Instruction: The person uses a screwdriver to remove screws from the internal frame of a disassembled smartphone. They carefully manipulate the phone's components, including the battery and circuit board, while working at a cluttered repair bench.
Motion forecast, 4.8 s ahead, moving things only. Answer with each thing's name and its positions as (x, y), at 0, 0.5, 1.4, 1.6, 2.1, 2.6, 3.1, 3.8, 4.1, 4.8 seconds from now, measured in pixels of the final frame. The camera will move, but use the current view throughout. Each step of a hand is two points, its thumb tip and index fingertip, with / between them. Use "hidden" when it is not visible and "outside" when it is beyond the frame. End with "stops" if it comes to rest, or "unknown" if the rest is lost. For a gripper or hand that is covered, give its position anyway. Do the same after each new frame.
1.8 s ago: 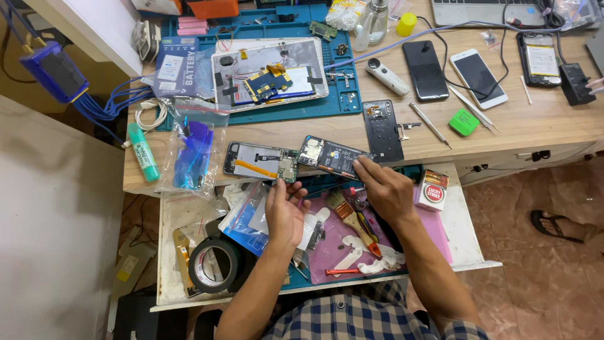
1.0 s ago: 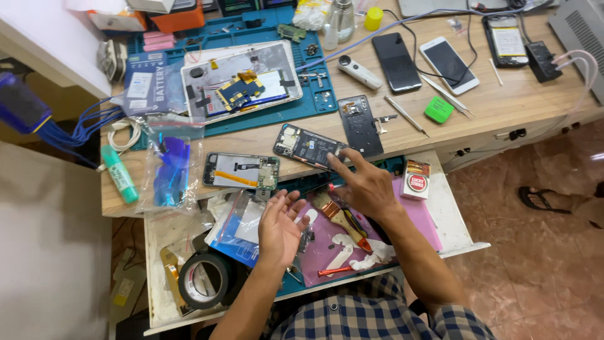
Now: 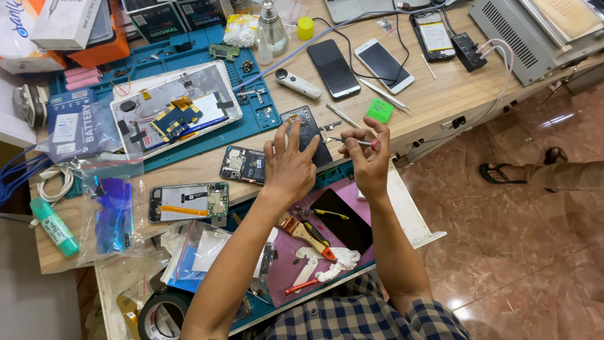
silver precision screwdriver with red cap: (354, 142) (344, 142) (341, 141) (332, 155) (313, 173) (305, 179) (301, 181) (300, 177) (299, 158) (236, 133)
left hand: (308, 166)/(316, 145) (302, 169)/(310, 149) (294, 163)/(293, 140) (287, 177)/(290, 171) (276, 195)/(278, 194) (273, 203)/(266, 188) (269, 201)/(259, 189) (231, 207)/(250, 191) (279, 209)/(263, 187) (285, 209)/(262, 184)
right hand: (351, 144)/(367, 125) (335, 150)/(345, 136) (333, 149)/(342, 141) (331, 161)/(347, 149) (309, 184)/(325, 167) (303, 188)/(317, 172) (299, 191)/(313, 171) (299, 187)/(319, 155) (295, 167)/(326, 134) (240, 142)/(246, 108)

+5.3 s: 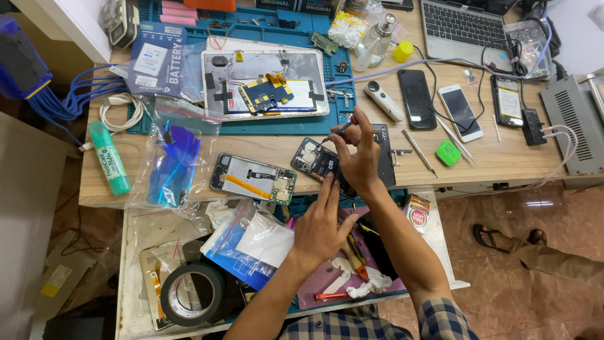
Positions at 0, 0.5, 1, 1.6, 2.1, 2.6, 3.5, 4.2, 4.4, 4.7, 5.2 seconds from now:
silver precision screwdriver with red cap: (339, 131) (336, 133) (353, 168) (355, 174) (360, 173) (358, 142) (334, 135) (334, 136) (335, 136) (332, 142) (331, 143)
left hand: (358, 220)/(340, 187) (358, 220)/(340, 187) (315, 192)/(318, 190) (318, 195)/(323, 195) (328, 196)/(332, 200) (347, 209)/(333, 183) (351, 218)/(334, 187) stops
right hand: (334, 140)/(360, 113) (331, 143)/(352, 116) (346, 181)/(391, 148) (352, 185)/(392, 151) (352, 185)/(394, 150) (349, 153)/(391, 125) (329, 145)/(355, 118) (328, 145)/(353, 120) (329, 146)/(352, 122) (328, 152)/(348, 132) (329, 153)/(346, 134)

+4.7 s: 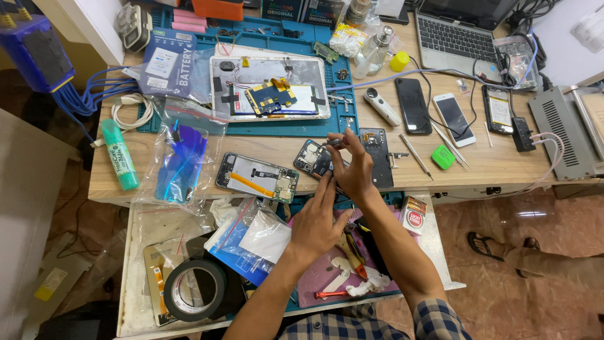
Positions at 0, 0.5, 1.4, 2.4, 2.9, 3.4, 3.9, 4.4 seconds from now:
silver precision screwdriver with red cap: (334, 142) (334, 143) (335, 144) (358, 177) (353, 178) (356, 182) (359, 172) (345, 139)
left hand: (353, 216)/(337, 184) (352, 215)/(337, 184) (352, 214)/(338, 183) (317, 194)/(321, 192) (315, 197)/(318, 197) (316, 197)/(317, 196) (295, 193)/(315, 189) (349, 219)/(335, 186)
right hand: (330, 152)/(350, 132) (331, 153)/(348, 133) (330, 153)/(349, 135) (351, 190)/(400, 161) (348, 191)/(394, 160) (347, 194)/(396, 168) (349, 185)/(394, 152) (337, 149)/(372, 125)

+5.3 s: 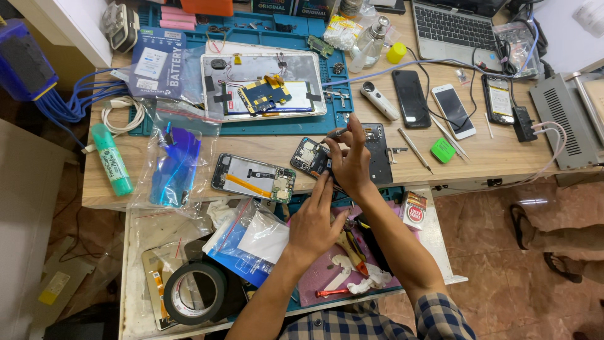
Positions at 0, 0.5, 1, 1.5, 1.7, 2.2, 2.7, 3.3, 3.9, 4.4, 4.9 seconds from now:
silver precision screwdriver with red cap: (336, 134) (336, 134) (331, 132) (329, 130) (328, 131) (330, 130) (328, 129) (329, 131) (427, 132) (414, 158) (422, 161)
right hand: (331, 147)/(357, 122) (330, 147)/(357, 123) (321, 142)/(340, 115) (322, 142)/(339, 112) (320, 142)/(337, 112) (323, 139)/(338, 109) (323, 139)/(334, 113) (322, 138)/(337, 112) (406, 138)/(464, 120) (402, 164)/(438, 149) (404, 169)/(453, 153)

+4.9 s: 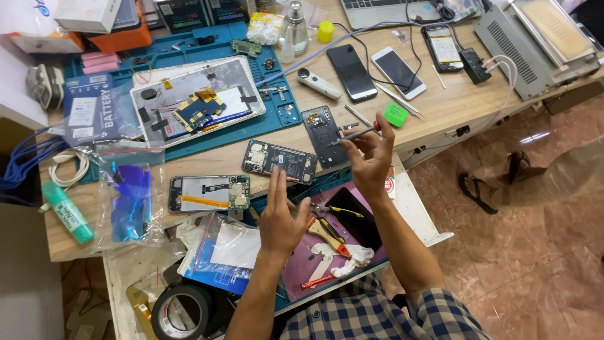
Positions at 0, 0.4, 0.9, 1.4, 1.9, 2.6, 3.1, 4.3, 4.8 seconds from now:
silver precision screwdriver with red cap: (357, 134) (321, 161) (315, 167) (314, 170) (312, 174) (290, 128) (258, 126) (244, 126) (250, 124)
left hand: (307, 204)/(286, 177) (284, 198)/(290, 189) (287, 198)/(285, 196) (290, 199)/(287, 197) (296, 201)/(290, 200) (309, 210)/(287, 177) stops
right hand: (344, 146)/(382, 118) (313, 178)/(347, 137) (308, 182)/(341, 141) (308, 185)/(342, 144) (307, 189)/(336, 145) (284, 142)/(314, 101) (258, 139)/(269, 104) (250, 135)/(242, 102) (248, 134)/(248, 104)

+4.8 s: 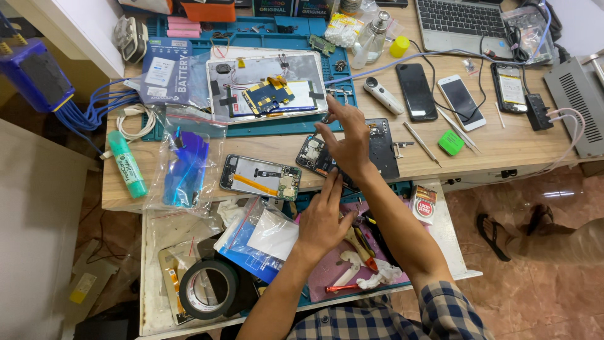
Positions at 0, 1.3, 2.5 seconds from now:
silver precision screwdriver with red cap: (325, 120) (323, 121) (346, 189)
left hand: (356, 217)/(343, 182) (357, 218)/(344, 183) (327, 211)/(340, 183)
right hand: (318, 129)/(331, 101) (318, 130)/(325, 104) (345, 202)/(345, 182)

